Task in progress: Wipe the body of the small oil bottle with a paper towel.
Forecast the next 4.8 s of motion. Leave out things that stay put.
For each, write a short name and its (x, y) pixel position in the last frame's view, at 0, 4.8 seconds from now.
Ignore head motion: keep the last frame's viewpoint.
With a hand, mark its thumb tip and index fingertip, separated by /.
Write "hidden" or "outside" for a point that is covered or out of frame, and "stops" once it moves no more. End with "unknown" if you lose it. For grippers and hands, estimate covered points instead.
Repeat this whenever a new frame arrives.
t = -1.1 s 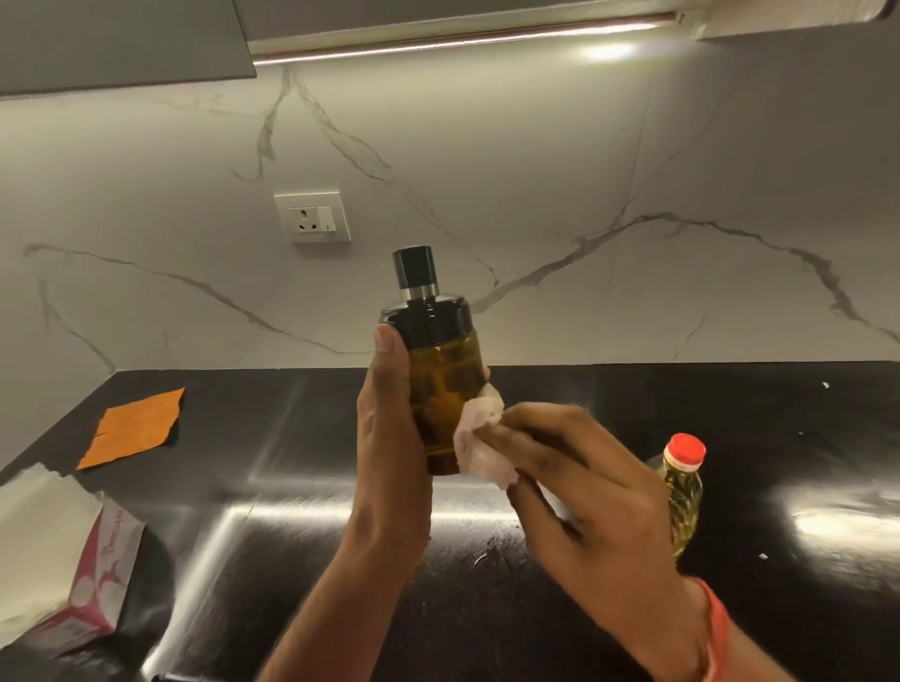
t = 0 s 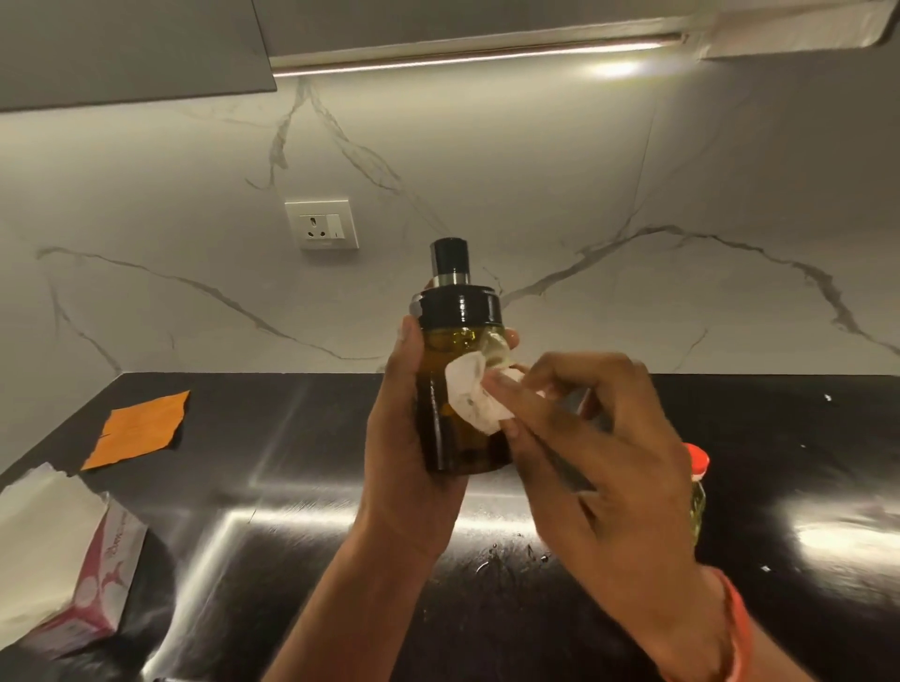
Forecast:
crumpled white paper towel: (478, 389) (470, 349)
right hand: (518, 412)/(507, 364) (490, 382)/(482, 355)

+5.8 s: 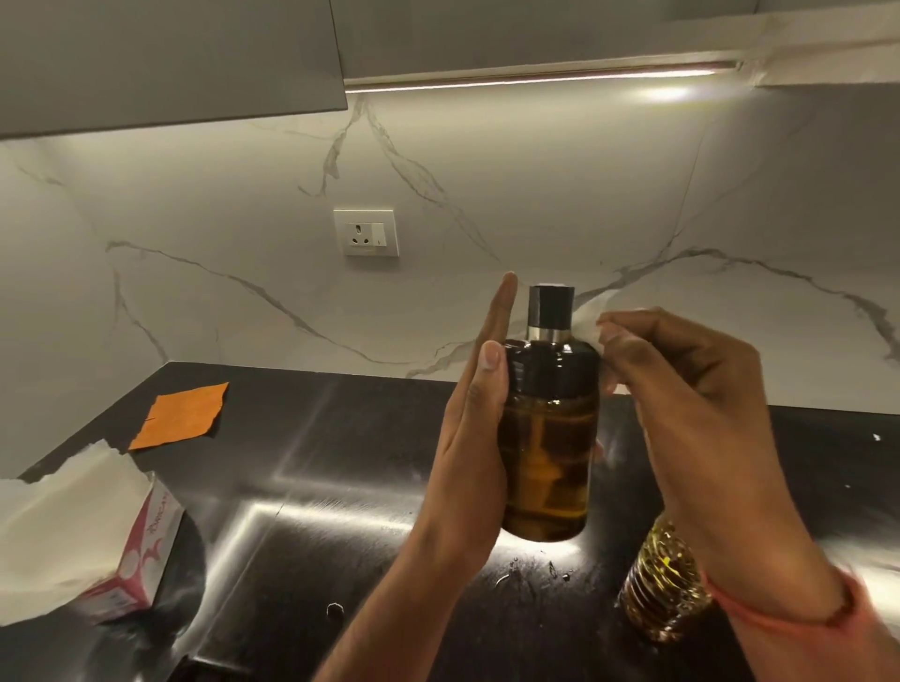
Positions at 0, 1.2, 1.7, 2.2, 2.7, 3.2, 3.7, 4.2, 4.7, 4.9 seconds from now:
small oil bottle with black top: (548, 415) (533, 408) (504, 380) (537, 367) (521, 368) (540, 352) (554, 342) (553, 343) (567, 361) (555, 354)
crumpled white paper towel: (592, 318) (532, 363) (517, 458) (595, 383) (580, 405) (570, 429) (559, 455) (615, 433) (634, 418) (597, 453)
left hand: (500, 357)/(526, 348) (493, 344)/(492, 305) (461, 322)/(459, 292) (538, 332)/(483, 273) (580, 375)/(520, 305) (606, 353)/(533, 293) (608, 350)/(535, 274) (607, 345)/(543, 277) (620, 370)/(560, 301) (609, 359)/(541, 285)
right hand: (599, 329)/(579, 340) (557, 391)/(553, 360) (530, 484)/(520, 453) (539, 448)/(570, 365) (589, 423)/(554, 404) (570, 452)/(555, 406) (565, 449)/(566, 426) (614, 440)/(611, 421) (607, 444)/(611, 424) (591, 460)/(592, 431)

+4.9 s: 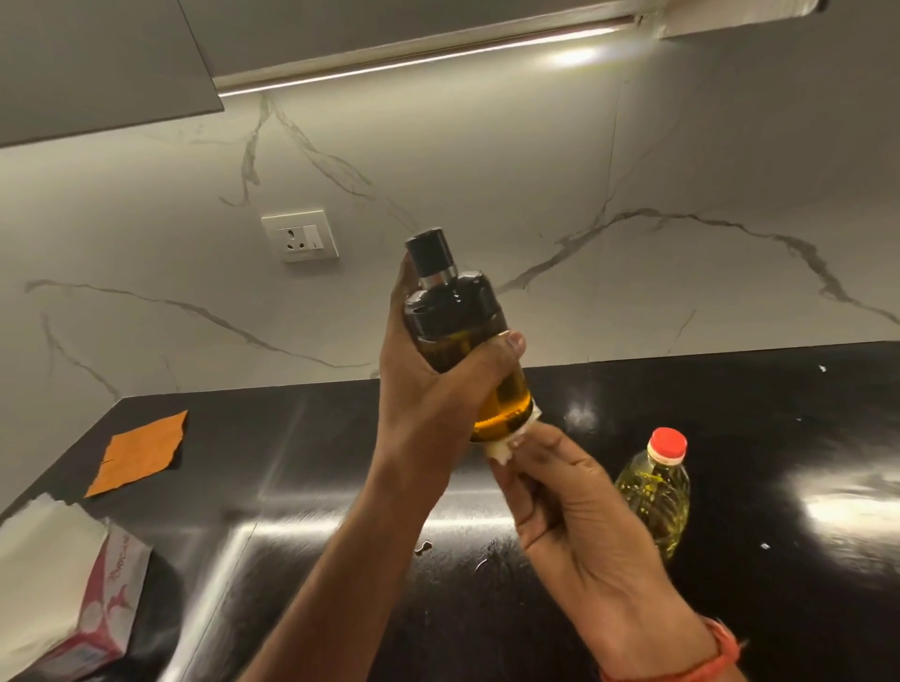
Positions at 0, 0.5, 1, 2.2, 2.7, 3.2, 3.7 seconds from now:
small oil bottle with black top: (467, 342) (466, 345) (484, 343) (473, 372) (488, 387) (454, 374) (464, 395)
crumpled white paper towel: (512, 437) (547, 397) hidden hidden (468, 469) (527, 438) (509, 347)
left hand: (515, 340)/(448, 271) (515, 344)/(456, 282) (533, 348)/(461, 265) (513, 360)/(477, 290) (543, 359)/(489, 305) (497, 364)/(441, 260) (506, 389)/(424, 263)
right hand: (508, 445)/(503, 415) (540, 417)/(547, 401) (493, 443)/(488, 416) (529, 391)/(473, 383) (530, 412)/(441, 429) (546, 435)/(516, 440) (519, 378)/(508, 350)

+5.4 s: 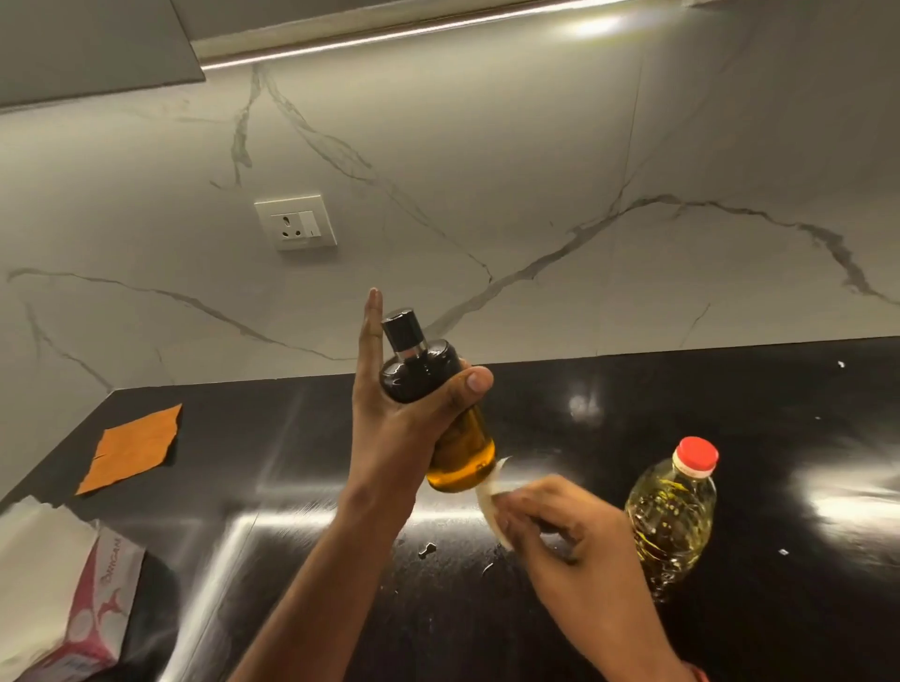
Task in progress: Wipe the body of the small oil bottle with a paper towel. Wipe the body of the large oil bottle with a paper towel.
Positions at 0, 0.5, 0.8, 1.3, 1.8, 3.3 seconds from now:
small oil bottle with black top: (435, 405) (447, 402) hidden hidden hidden (453, 400)
crumpled white paper towel: (492, 503) (524, 558) hidden hidden hidden (766, 573)
left hand: (505, 399)/(381, 288) (493, 385)/(424, 337) unknown
right hand: (500, 509)/(491, 500) (523, 588)/(515, 569) unknown

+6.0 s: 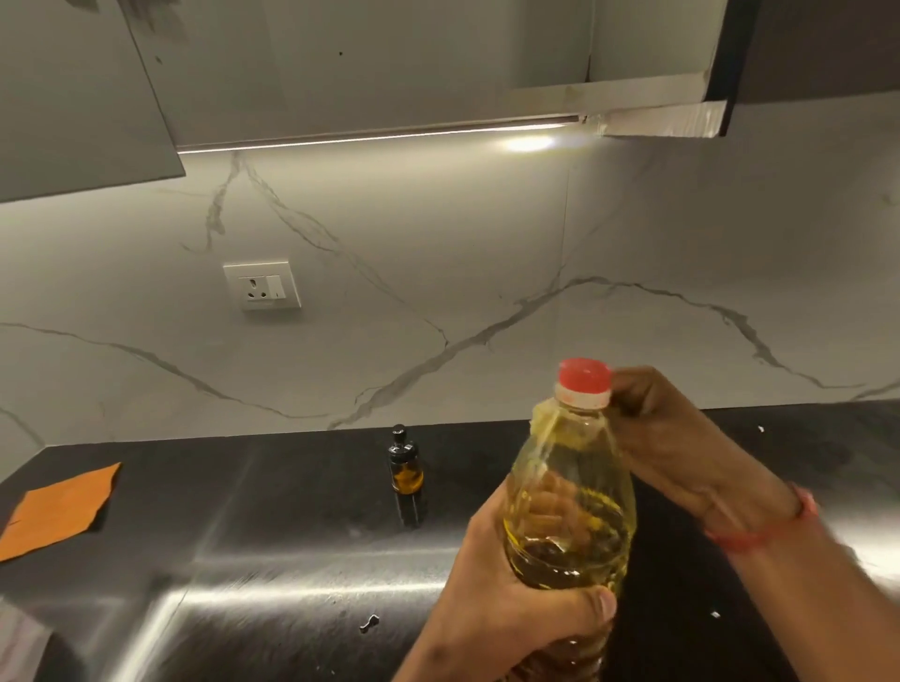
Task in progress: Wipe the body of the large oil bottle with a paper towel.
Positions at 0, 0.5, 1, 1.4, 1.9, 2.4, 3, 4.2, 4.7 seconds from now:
crumpled white paper towel: (553, 422) (583, 435) (547, 411) (559, 428) (516, 455) (500, 426) (516, 505) (491, 469) (450, 477)
large oil bottle with red cap: (568, 541) (543, 534) (523, 534) (522, 539) (502, 528) (499, 537) (466, 500) (443, 463) (422, 473)
left hand: (599, 601)/(575, 500) (607, 610)/(562, 500) (581, 576)/(552, 493) (582, 607)/(536, 499) (559, 559)/(519, 484) (547, 557)/(516, 494) (514, 527)/(486, 460) (475, 471)/(470, 436) (438, 437)/(448, 437)
right hand: (558, 418)/(546, 407) (596, 468)/(592, 443) (553, 437)/(545, 393) (573, 446)/(554, 413) (534, 470)/(518, 436) (511, 440)/(508, 413) (521, 511)/(521, 491) (498, 478)/(495, 459) (460, 467)/(452, 448)

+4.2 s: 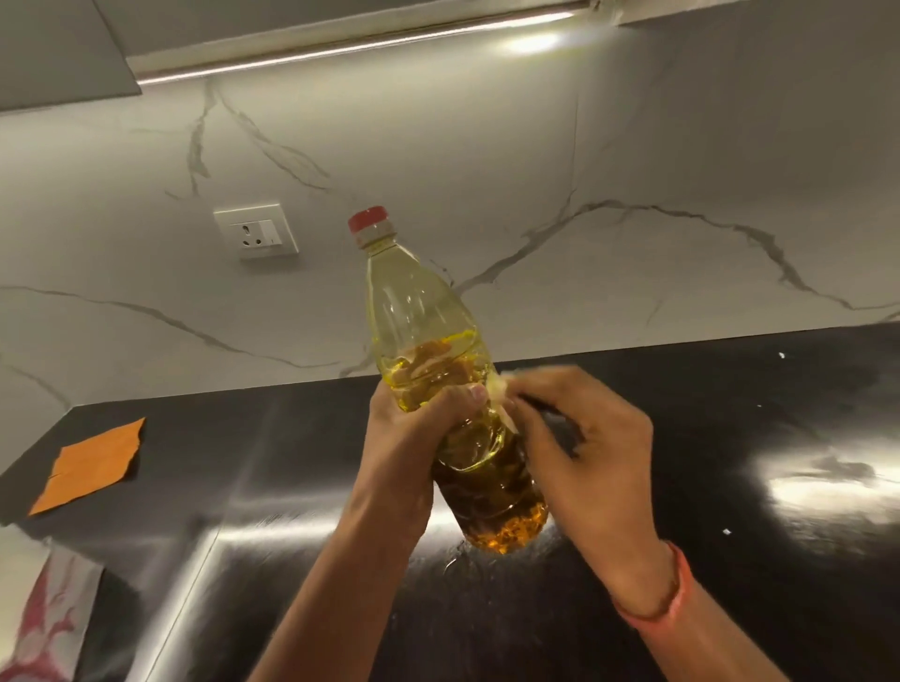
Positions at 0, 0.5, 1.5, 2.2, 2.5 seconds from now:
crumpled white paper towel: (499, 397) (456, 404) (468, 415) (512, 430) hidden
large oil bottle with red cap: (449, 392) (426, 402) (410, 436) (399, 397) (414, 404)
left hand: (482, 398)/(476, 365) (440, 363)/(453, 367) (439, 416)/(453, 389) (398, 348)/(407, 327) (420, 401)/(448, 325)
right hand: (507, 405)/(503, 386) (465, 394)/(456, 375) (482, 411)/(474, 391) (447, 581)/(492, 418) (480, 602)/(463, 450)

